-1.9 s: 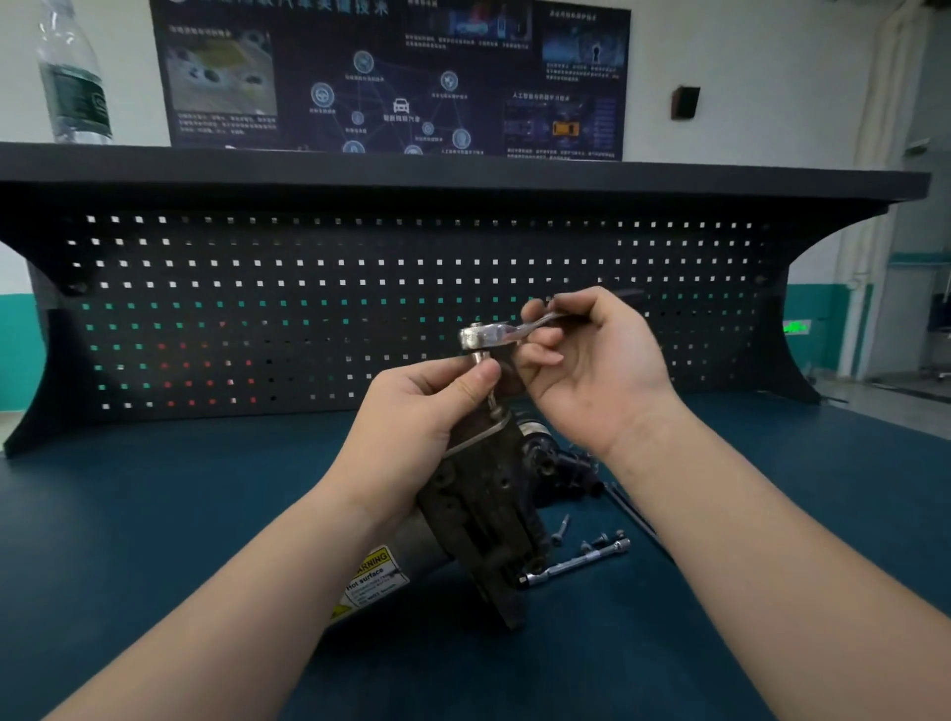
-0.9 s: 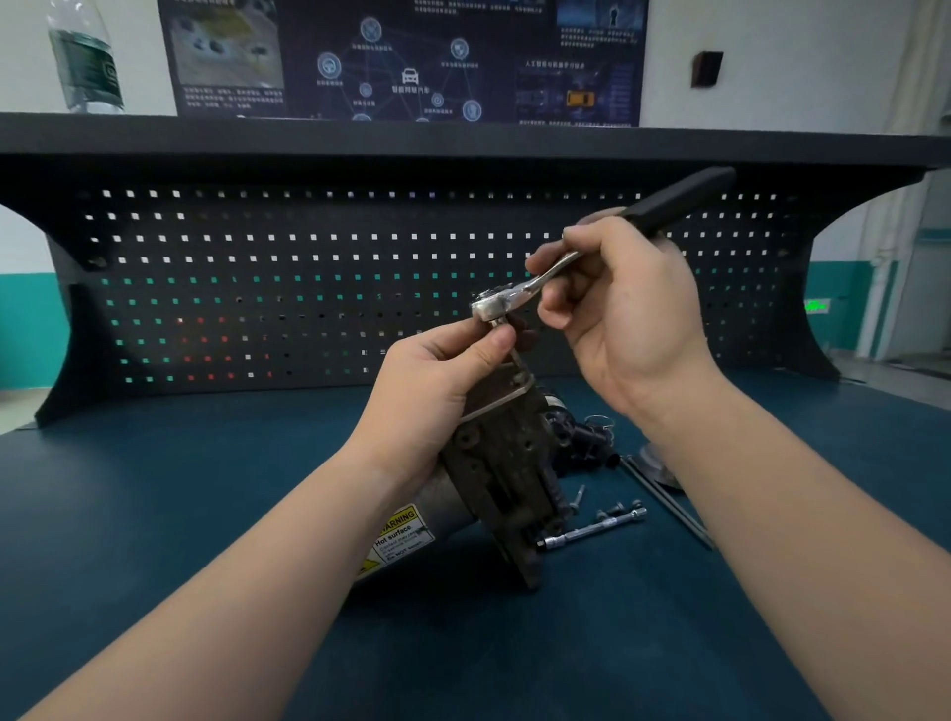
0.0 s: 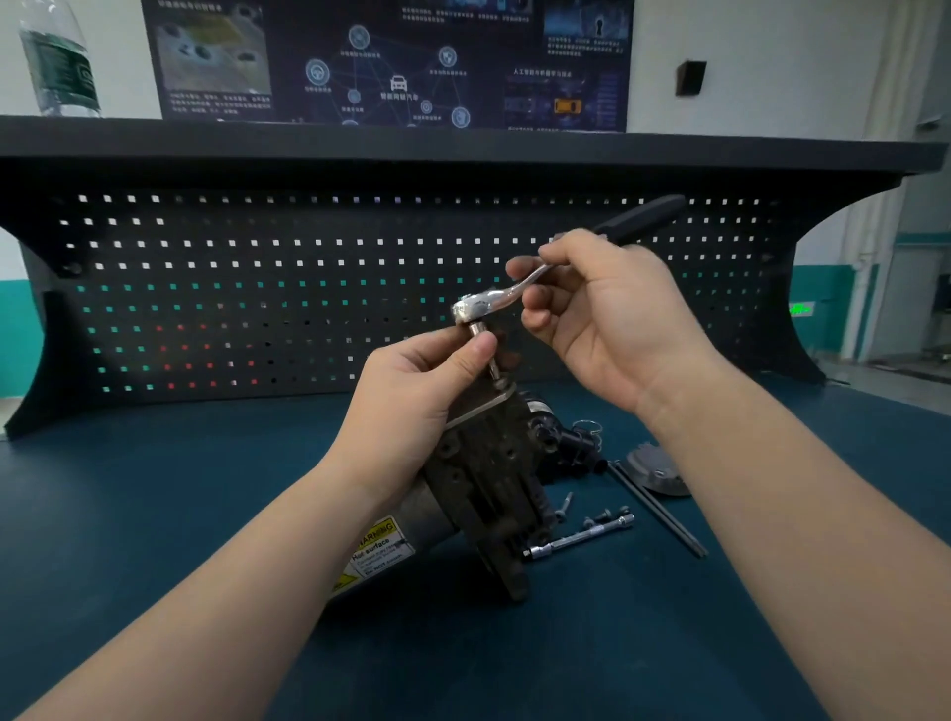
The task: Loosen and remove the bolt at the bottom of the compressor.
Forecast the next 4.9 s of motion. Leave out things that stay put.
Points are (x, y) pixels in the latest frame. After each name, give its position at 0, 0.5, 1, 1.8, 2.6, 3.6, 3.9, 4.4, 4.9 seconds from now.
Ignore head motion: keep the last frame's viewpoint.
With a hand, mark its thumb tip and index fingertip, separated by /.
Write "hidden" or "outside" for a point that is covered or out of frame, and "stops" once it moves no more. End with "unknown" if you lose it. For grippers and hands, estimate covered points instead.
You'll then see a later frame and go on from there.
ratchet wrench with black handle: (562, 257) (566, 244) (568, 269) (504, 303) (570, 261) (547, 258) (548, 249) (570, 243) (569, 245)
left hand: (494, 345)/(513, 342) (488, 346)/(513, 343) (499, 348)/(518, 349) (493, 357)/(515, 374) (494, 348)/(524, 347) (494, 357)/(519, 352) (513, 345)/(523, 355) (506, 343)/(523, 347) (503, 342)/(516, 340)
right hand: (534, 250)/(541, 256) (529, 240)/(545, 239) (550, 258)/(557, 264) (462, 296)/(487, 259) (543, 248)/(559, 243) (500, 253)/(516, 252) (507, 245)/(521, 240) (524, 245)/(533, 248) (522, 240)/(535, 249)

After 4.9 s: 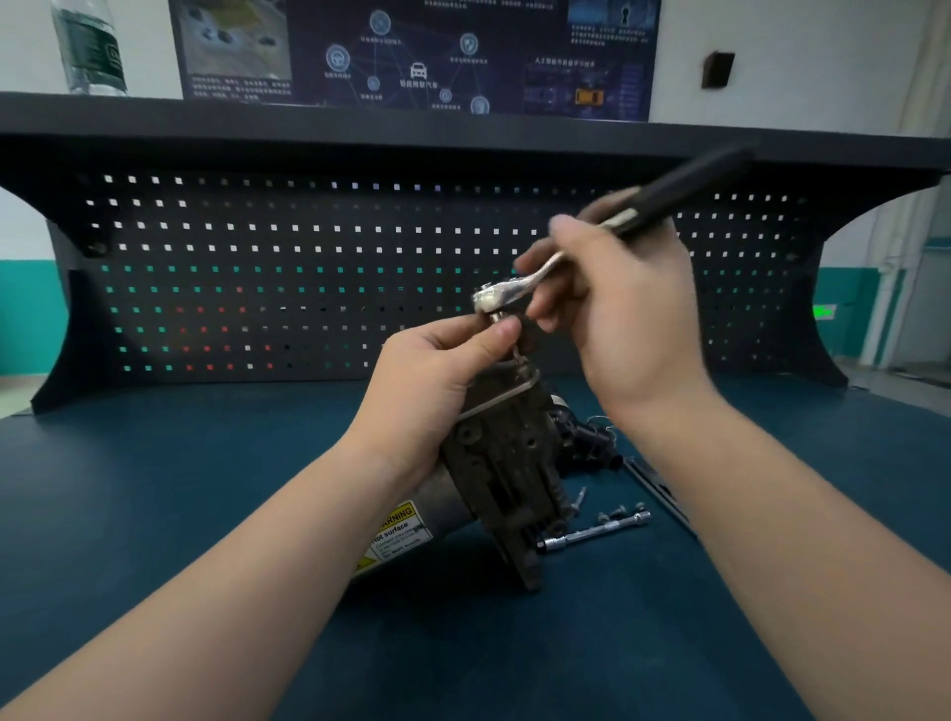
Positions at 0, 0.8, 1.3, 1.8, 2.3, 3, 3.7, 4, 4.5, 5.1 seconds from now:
ratchet wrench with black handle: (600, 233) (548, 310) (525, 289) (565, 303) (589, 230) (529, 297) (612, 233) (517, 301) (597, 226) (579, 247)
left hand: (528, 331)/(540, 330) (524, 353)/(537, 363) (512, 353)/(536, 373) (527, 338)/(546, 343) (534, 333)/(546, 333) (527, 342)/(548, 329) (516, 326)/(548, 327) (505, 340)/(535, 358) (510, 333)/(539, 331) (521, 327)/(545, 339)
right hand: (551, 227)/(565, 237) (483, 283)/(486, 292) (485, 282)/(496, 266) (530, 243)/(544, 255) (538, 206)/(560, 207) (476, 280)/(489, 276) (584, 197)/(586, 223) (474, 283)/(489, 274) (557, 209)/(573, 223) (579, 208)/(579, 225)

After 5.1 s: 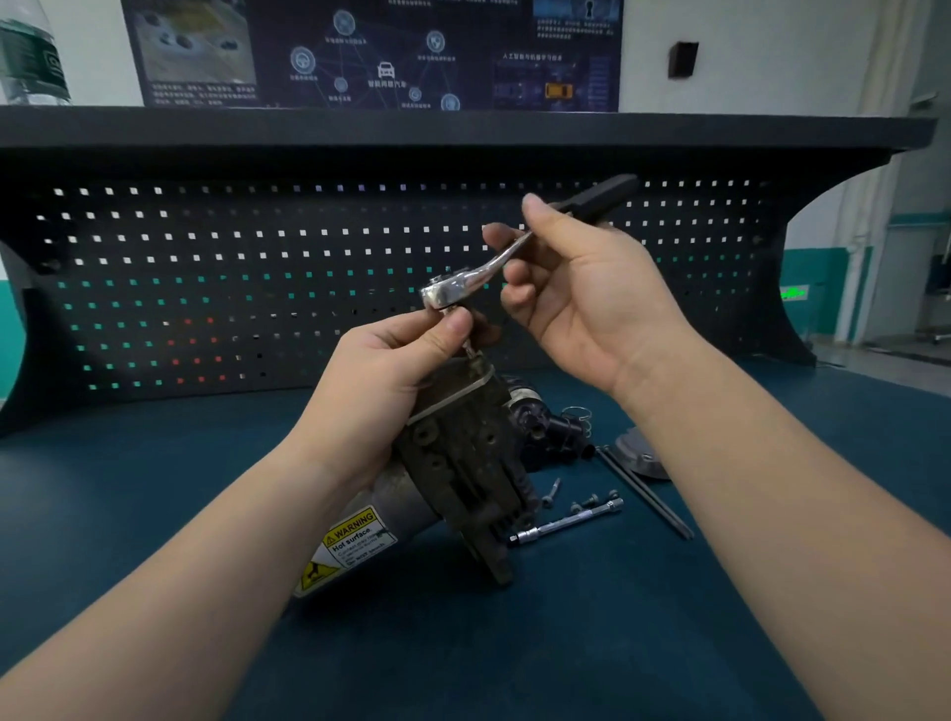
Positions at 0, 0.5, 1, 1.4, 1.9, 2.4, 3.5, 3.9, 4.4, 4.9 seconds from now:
ratchet wrench with black handle: (526, 238) (503, 230) (466, 281) (533, 246) (529, 222) (467, 282) (394, 309) (545, 239) (551, 225) (527, 238)
left hand: (469, 321)/(497, 332) (469, 321)/(494, 325) (469, 338)/(479, 334) (473, 325)/(492, 331) (463, 324)/(496, 324) (473, 343)/(488, 345) (457, 332)/(468, 340) (472, 325)/(494, 326) (472, 320)/(493, 321) (468, 326)/(490, 329)
right hand: (522, 199)/(524, 216) (452, 213)/(469, 219) (401, 283)/(417, 252) (542, 203)/(533, 223) (504, 185)/(509, 207) (414, 276)/(434, 262) (389, 305)/(383, 271) (533, 214)/(535, 228) (531, 189)/(536, 203) (527, 197)/(518, 214)

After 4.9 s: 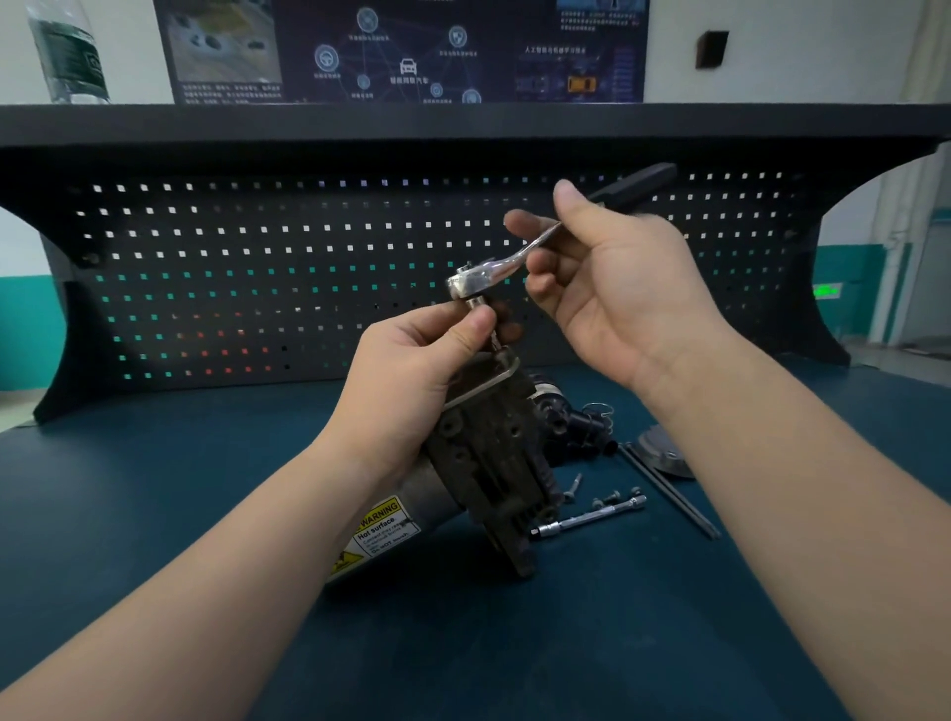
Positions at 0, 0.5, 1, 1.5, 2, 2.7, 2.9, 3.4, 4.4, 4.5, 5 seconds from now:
ratchet wrench with black handle: (554, 229) (528, 196) (481, 233) (434, 259) (503, 226) (501, 227) (560, 213) (564, 200) (481, 240) (549, 203) (497, 227)
left hand: (494, 317)/(516, 320) (496, 323)/(519, 321) (488, 332)/(519, 315) (485, 342)/(502, 353) (497, 336)/(512, 337) (497, 336)/(512, 334) (483, 310)/(510, 306) (504, 315)/(514, 320) (492, 328)/(510, 340) (498, 318)/(522, 315) (507, 331)/(513, 332)
right hand: (555, 187)/(545, 205) (497, 183)/(520, 182) (446, 239)/(460, 222) (418, 262)/(435, 231) (450, 224)/(471, 216) (449, 253)/(461, 248) (530, 215)/(561, 226) (561, 159)/(566, 175) (435, 250)/(456, 227) (520, 182)/(529, 195) (449, 234)/(466, 222)

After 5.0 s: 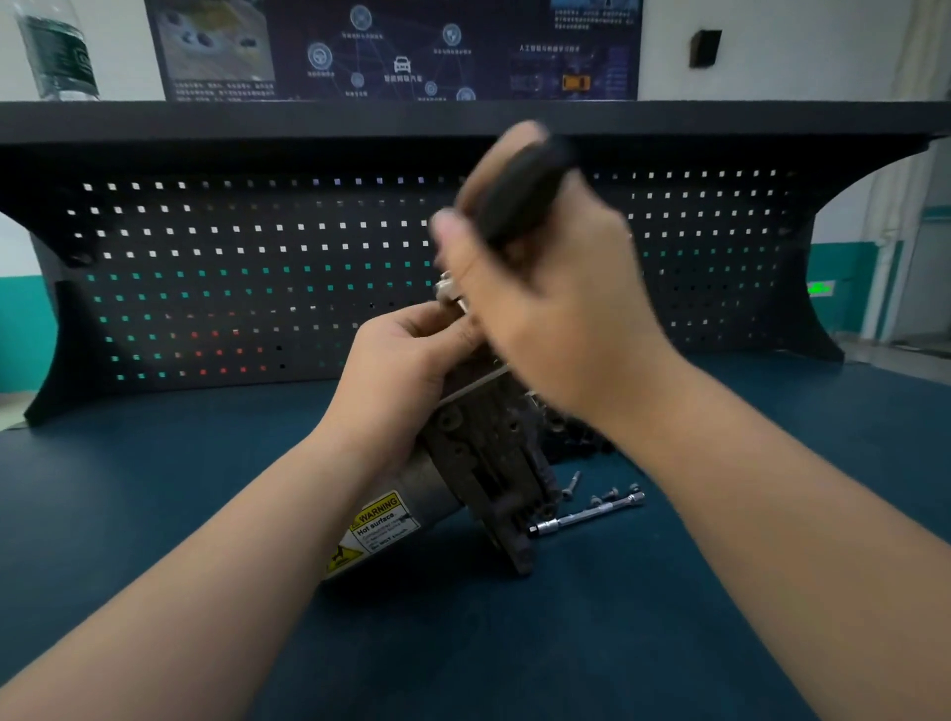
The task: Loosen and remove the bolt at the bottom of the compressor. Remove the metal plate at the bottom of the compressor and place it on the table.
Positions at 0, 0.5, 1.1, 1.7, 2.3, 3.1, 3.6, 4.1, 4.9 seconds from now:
ratchet wrench with black handle: (498, 219) (516, 190) (588, 159) (569, 222) (625, 426) (618, 465) (605, 487) stops
small metal bolt: (489, 334) (484, 325) (488, 298) (470, 318) hidden hidden hidden hidden hidden
square metal cover plate: (471, 375) (471, 375) (471, 375) (471, 375) (471, 375) (471, 375) (471, 375) (475, 371) (747, 438)
left hand: (505, 328)/(512, 329) (494, 338)/(515, 332) (478, 312)/(501, 311) (469, 309)/(477, 311) (504, 316)/(504, 330) (443, 288)/(497, 344) (410, 296)/(467, 311) (411, 297)/(429, 352) (457, 317)/(484, 385)
right hand: (446, 230)/(463, 217) (480, 182)/(499, 176) (566, 133)/(593, 121) (497, 195)/(535, 208) (560, 421)/(590, 435) (568, 424)/(603, 426) (497, 302)/(521, 319) (443, 420)/(413, 379) (773, 418)/(765, 430)

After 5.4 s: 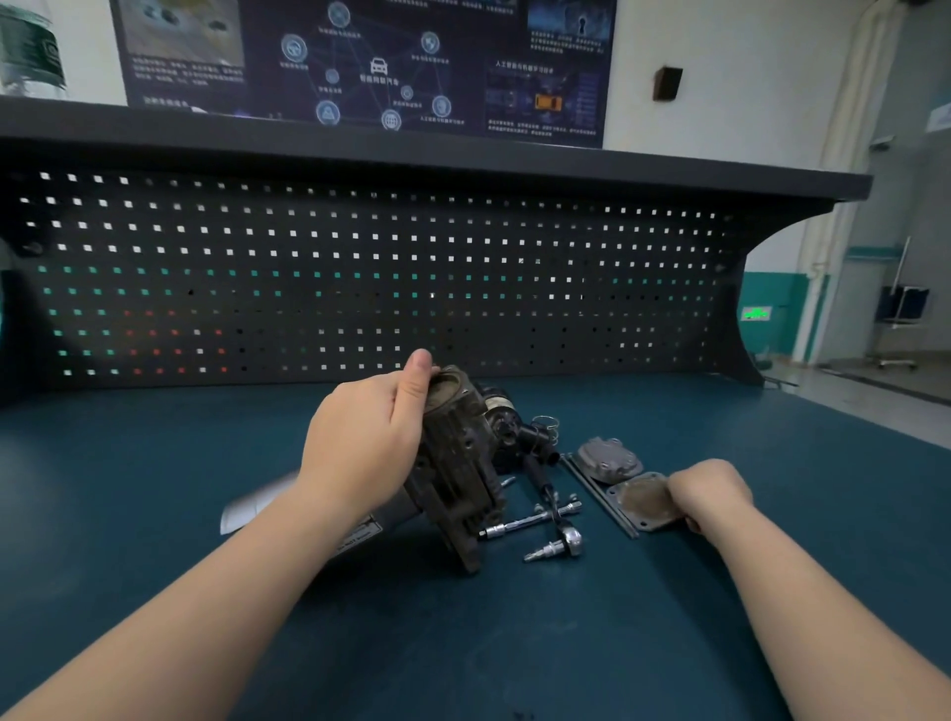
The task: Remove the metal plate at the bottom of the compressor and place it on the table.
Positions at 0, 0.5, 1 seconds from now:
compressor with yellow warning label: (409, 479) (397, 470) (373, 485)
left hand: (412, 352)/(423, 398) (353, 323)/(399, 310) (331, 587)/(333, 450)
right hand: (677, 490)/(684, 503) (464, 392)/(464, 370) (409, 430)/(438, 377)

